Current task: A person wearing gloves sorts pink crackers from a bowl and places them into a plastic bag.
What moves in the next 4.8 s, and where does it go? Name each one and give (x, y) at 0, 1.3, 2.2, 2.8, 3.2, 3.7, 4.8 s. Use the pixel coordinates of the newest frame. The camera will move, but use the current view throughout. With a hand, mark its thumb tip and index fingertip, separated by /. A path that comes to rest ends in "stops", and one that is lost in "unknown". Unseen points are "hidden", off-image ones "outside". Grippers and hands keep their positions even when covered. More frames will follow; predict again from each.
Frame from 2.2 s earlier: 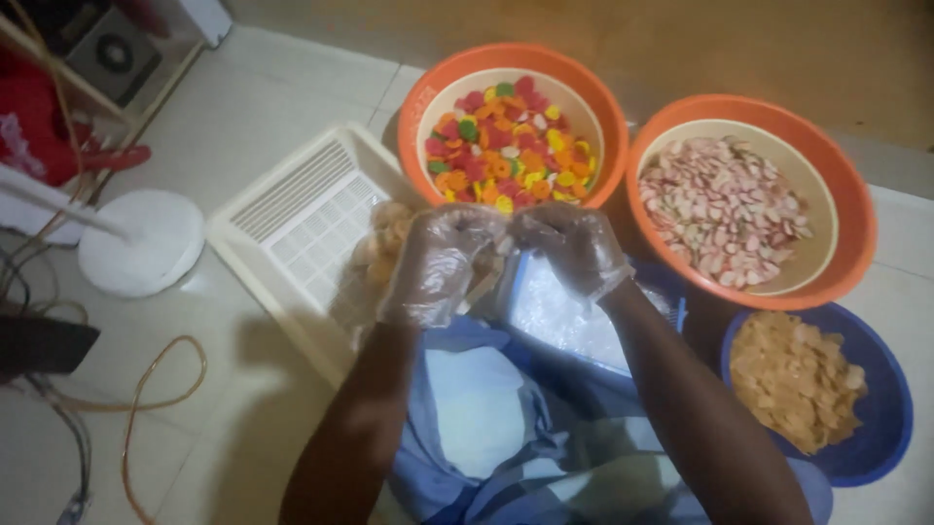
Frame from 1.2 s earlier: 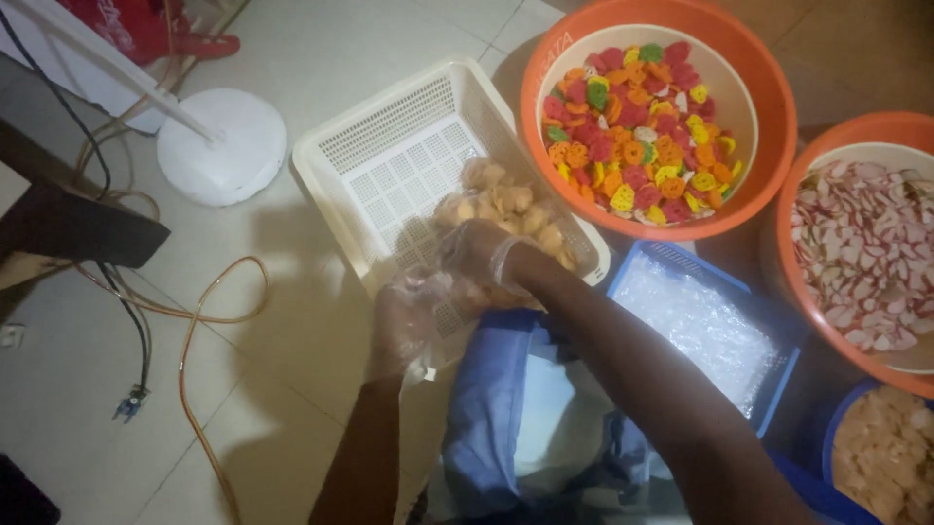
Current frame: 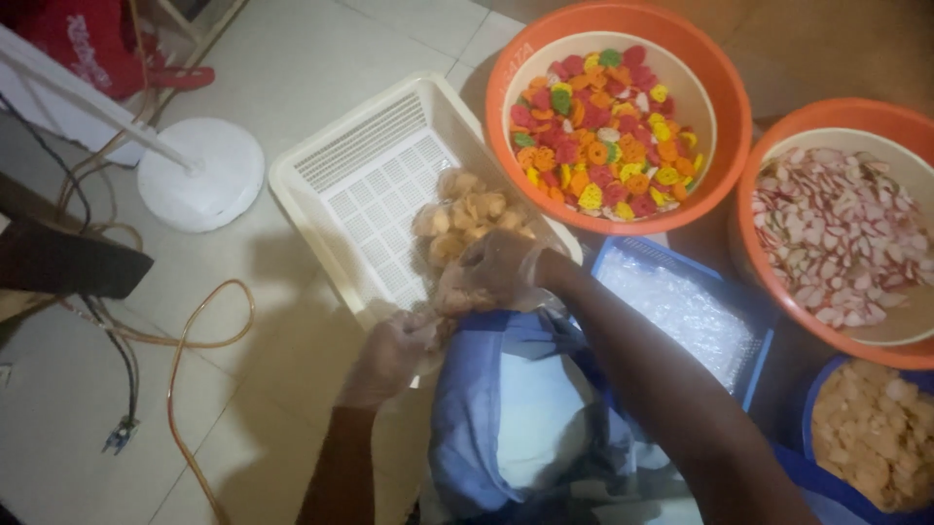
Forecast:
clear bag of tan crackers: (452, 299) (513, 319) stops
clear plastic bag for pink crackers: hidden hidden (691, 315) (697, 311) (701, 309) (729, 320) (731, 302)
left hand: (434, 328)/(430, 330) (685, 325)/(684, 304) (687, 302)/(686, 278) (710, 308)/(699, 285) (696, 276)/(693, 290) (735, 290)/(721, 288) (722, 280)/(718, 293)
right hand: (462, 275)/(459, 264) (750, 333)/(754, 326) (728, 325)/(737, 287) (729, 296)/(726, 292) (734, 312)/(724, 305) (746, 315)/(738, 324) (793, 314)/(795, 305)

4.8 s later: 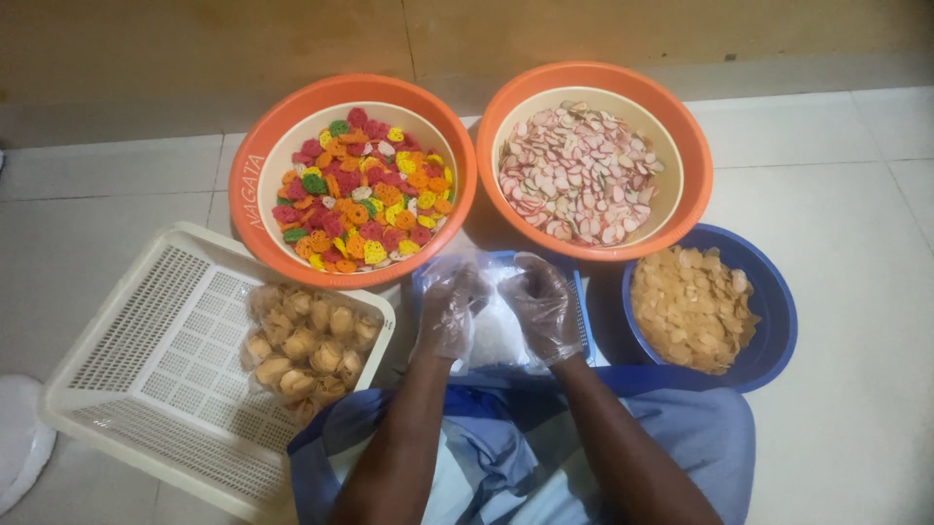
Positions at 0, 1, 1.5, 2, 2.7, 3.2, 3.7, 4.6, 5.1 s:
clear plastic bag for pink crackers: (479, 284) (479, 285) (478, 287) (480, 290) (489, 287) (499, 281) (501, 247) (516, 216) (544, 203)
left hand: (472, 267)/(475, 279) (481, 273)/(466, 275) (472, 265)/(459, 263) (478, 279)/(468, 270) (465, 263)/(471, 288) (477, 267)/(480, 274) (481, 219)/(488, 241) (500, 189)/(501, 208) (522, 190)/(523, 195)
right hand: (512, 273)/(513, 264) (495, 284)/(494, 283) (544, 287)/(518, 281) (515, 314)/(521, 297) (521, 320)/(505, 289) (524, 300)/(515, 280) (571, 210)/(582, 190) (527, 206)/(551, 205) (554, 230)/(565, 229)

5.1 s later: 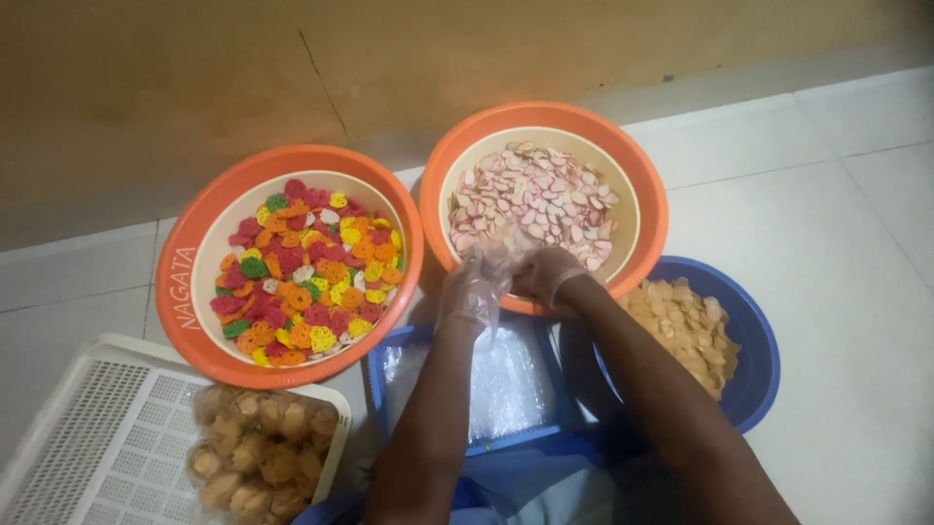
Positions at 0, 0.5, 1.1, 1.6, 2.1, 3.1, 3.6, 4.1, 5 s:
right hand: (511, 285)/(523, 280) (549, 237)/(546, 226) (525, 235)/(526, 217) (526, 233)/(524, 229) (522, 225)/(523, 226) (539, 191)/(538, 178) (521, 289)/(543, 278) (522, 300)/(533, 298) (536, 274)/(535, 276)

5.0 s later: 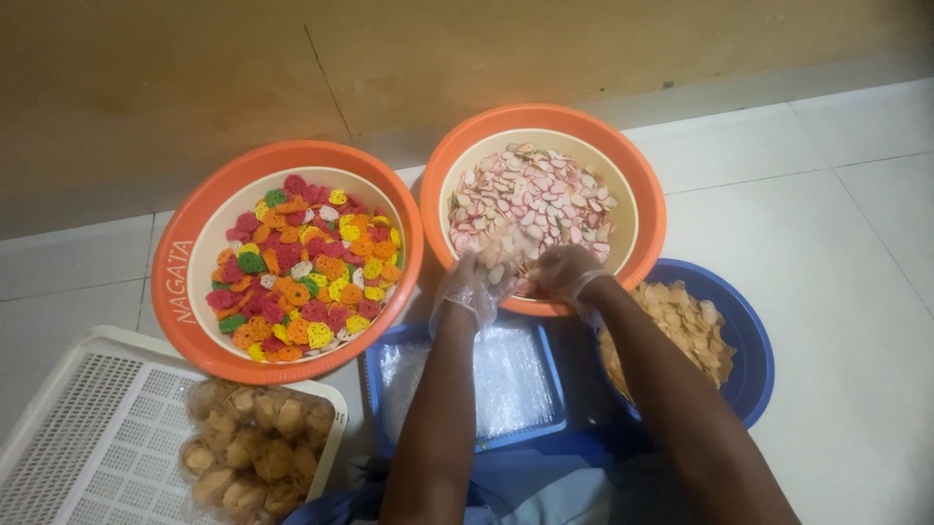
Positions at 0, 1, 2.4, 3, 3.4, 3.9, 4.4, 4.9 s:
left hand: (472, 249)/(483, 257) (465, 247)/(483, 258) (467, 255)/(476, 252) (465, 252)/(475, 254) (464, 247)/(474, 248) (463, 238)/(485, 244) (453, 238)/(466, 257) (487, 269)/(479, 255)
right hand: (534, 275)/(533, 278) (525, 217)/(525, 205) (546, 210)/(547, 189) (531, 230)/(523, 206) (520, 226)/(517, 205) (499, 239)/(471, 209) (573, 189)/(539, 173) (501, 293)/(514, 275)

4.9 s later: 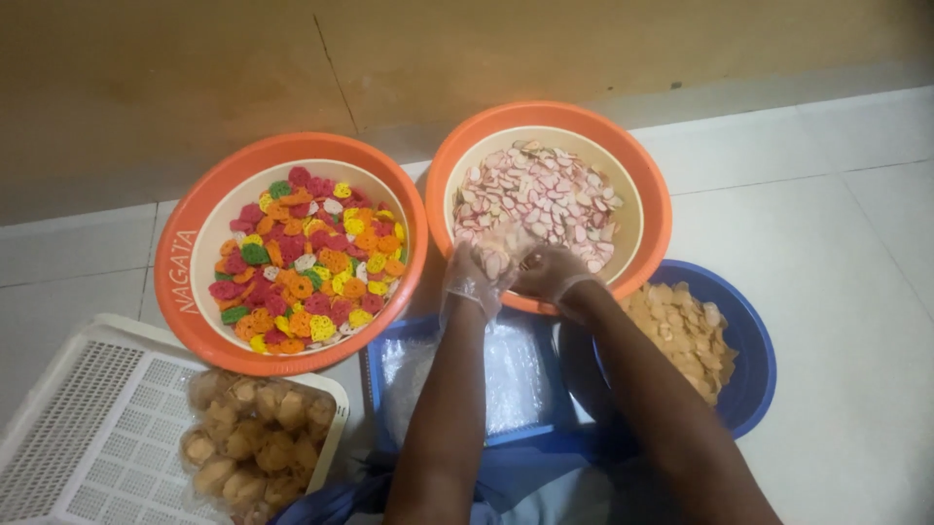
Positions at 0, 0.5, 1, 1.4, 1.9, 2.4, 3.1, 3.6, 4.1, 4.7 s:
left hand: (492, 265)/(484, 251) (455, 245)/(472, 261) (447, 243)/(468, 262) (448, 242)/(469, 269) (448, 243)/(468, 262) (459, 240)/(473, 252) (459, 244)/(473, 251) (461, 239)/(489, 236) (453, 241)/(475, 245) (452, 242)/(479, 240)
right hand: (505, 290)/(519, 272) (514, 284)/(520, 283) (519, 274)/(524, 282) (529, 289)/(528, 291) (529, 277)/(525, 261) (554, 212)/(570, 179) (532, 231)/(521, 203) (550, 185)/(547, 164) (513, 285)/(523, 275) (504, 299)/(519, 279)

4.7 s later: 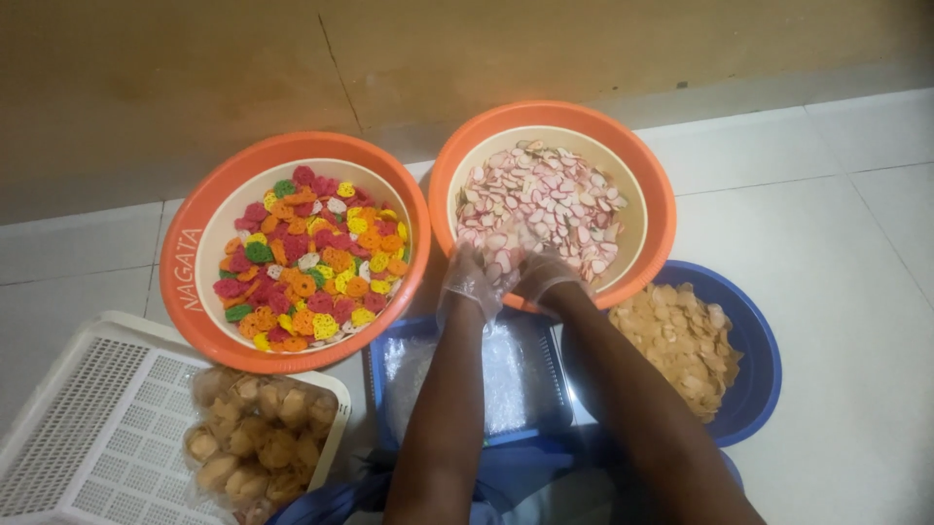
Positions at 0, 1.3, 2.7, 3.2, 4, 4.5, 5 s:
clear plastic bag for pink crackers: (496, 258) (498, 256) (516, 258) (515, 255) (503, 254) stops
left hand: (458, 239)/(485, 237) (463, 236)/(482, 240) (486, 230)/(501, 238) (486, 230)/(499, 241) (470, 231)/(511, 236) (474, 224)/(490, 248) (469, 227)/(493, 241)
right hand: (510, 296)/(525, 277) (565, 195)/(568, 203) (540, 207)/(538, 190) (535, 218)/(522, 200) (553, 162)/(545, 167) (541, 241)/(540, 237) (509, 276)/(514, 269)

